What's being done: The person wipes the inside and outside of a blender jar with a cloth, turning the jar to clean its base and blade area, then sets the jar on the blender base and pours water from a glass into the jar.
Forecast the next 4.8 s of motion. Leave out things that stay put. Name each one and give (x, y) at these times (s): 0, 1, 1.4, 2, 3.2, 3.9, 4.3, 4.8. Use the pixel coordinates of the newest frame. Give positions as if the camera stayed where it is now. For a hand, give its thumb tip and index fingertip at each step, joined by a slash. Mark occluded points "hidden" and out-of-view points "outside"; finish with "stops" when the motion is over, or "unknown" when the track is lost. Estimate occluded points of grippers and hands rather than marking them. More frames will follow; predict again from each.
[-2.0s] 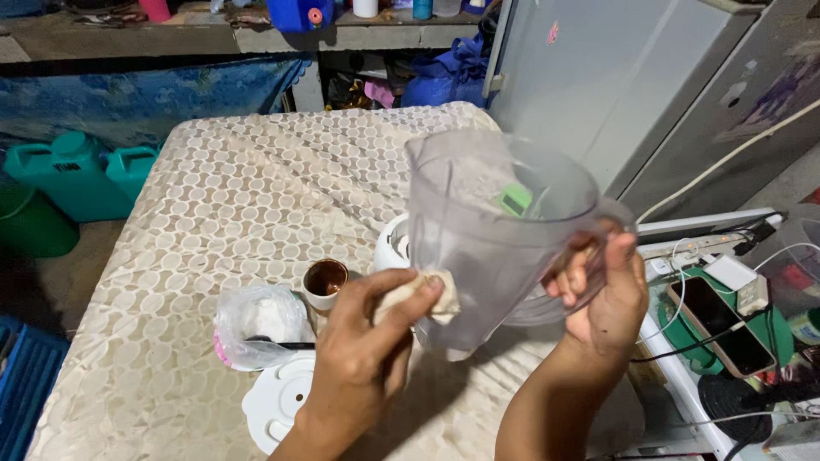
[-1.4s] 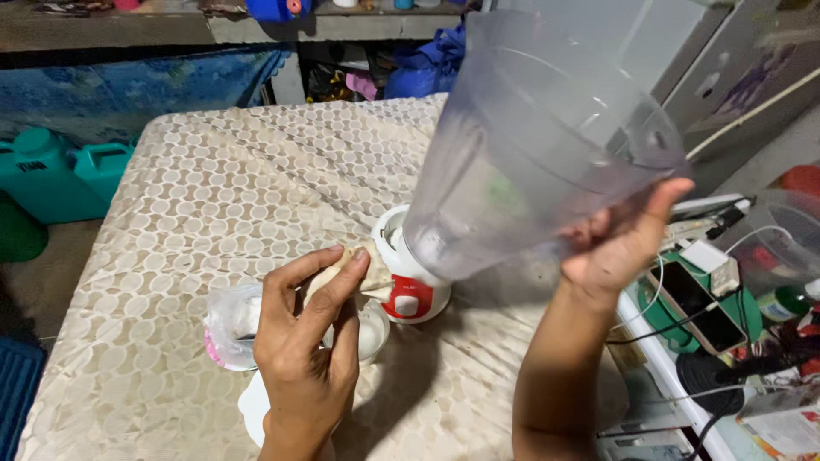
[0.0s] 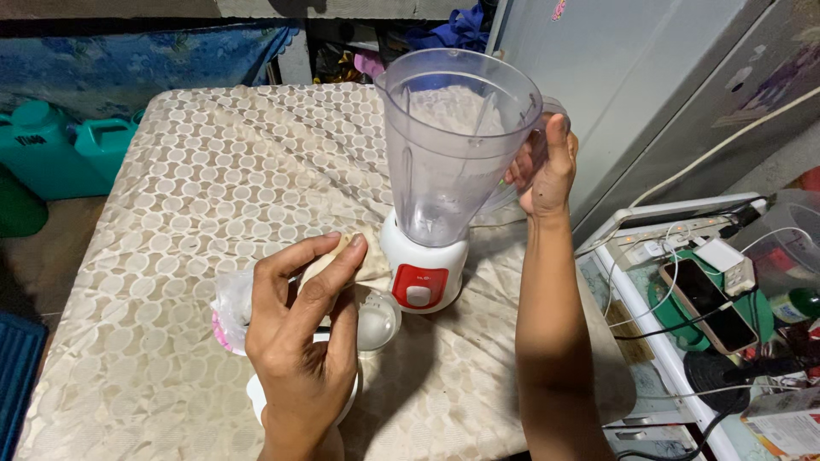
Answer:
small beige cloth: (346, 266) (415, 243) (456, 245) (474, 250) (446, 314) (450, 335) stops
clear drinking glass: (373, 320) (373, 320) (373, 320) (373, 320) (373, 320) (371, 321) (375, 320) (412, 332)
left hand: (346, 289)/(357, 244) (395, 289)/(416, 214) (431, 279)/(458, 216) (436, 256)/(382, 186) (416, 260)/(380, 198) (398, 257)/(357, 186) (401, 260)/(364, 187) (417, 244)/(361, 171)
right hand: (566, 118)/(521, 127) (520, 232)/(532, 210) (450, 266)/(466, 236) (479, 266)/(471, 243) (446, 319)/(455, 303) (346, 353)/(404, 288) (345, 345)/(395, 289) (385, 373)/(430, 302)

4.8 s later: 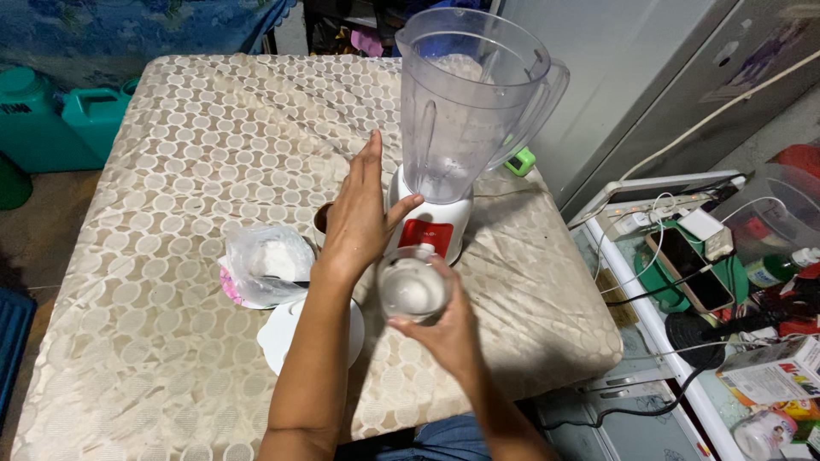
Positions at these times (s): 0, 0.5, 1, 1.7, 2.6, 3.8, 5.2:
clear drinking glass: (413, 287) (542, 208) (588, 104) (582, 83) (560, 70) (550, 61) (541, 58)
left hand: (420, 199)/(370, 127) (439, 213)/(384, 140) (448, 215)/(392, 147) (450, 201)/(400, 137) (443, 202)/(394, 139) stops
right hand: (389, 321)/(431, 256) (517, 240)/(570, 171) (574, 120)/(635, 55) (565, 101)/(617, 22) (536, 82)/(586, 5) (529, 87)/outside (524, 87)/outside

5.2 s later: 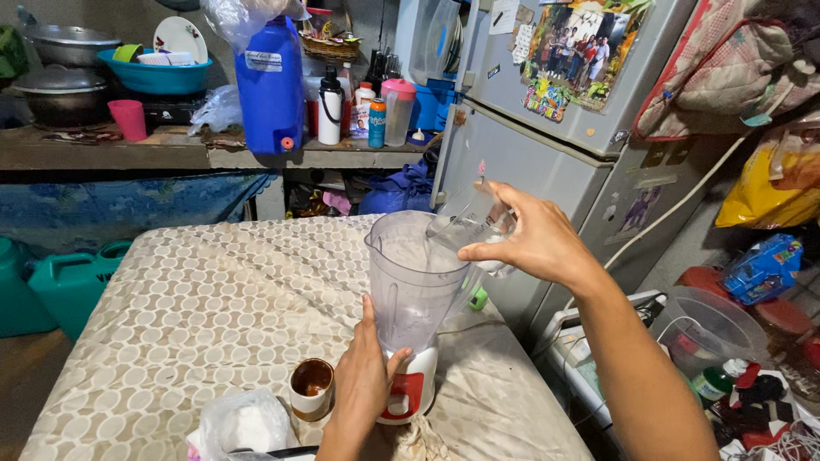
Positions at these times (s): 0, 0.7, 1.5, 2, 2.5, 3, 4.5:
clear drinking glass: (474, 228) (466, 221) (460, 220) (458, 219) (456, 220) (456, 221) (443, 435)
left hand: (410, 351)/(361, 293) (408, 353)/(361, 295) (408, 353)/(361, 296) (409, 353)/(360, 295) (409, 353)/(361, 293) (408, 352)/(361, 295) (266, 411)/(217, 368)
right hand: (462, 259)/(484, 183) (459, 256)/(476, 181) (455, 257)/(469, 179) (453, 258)/(464, 181) (452, 260)/(462, 182) (451, 260)/(460, 180) outside/(445, 381)

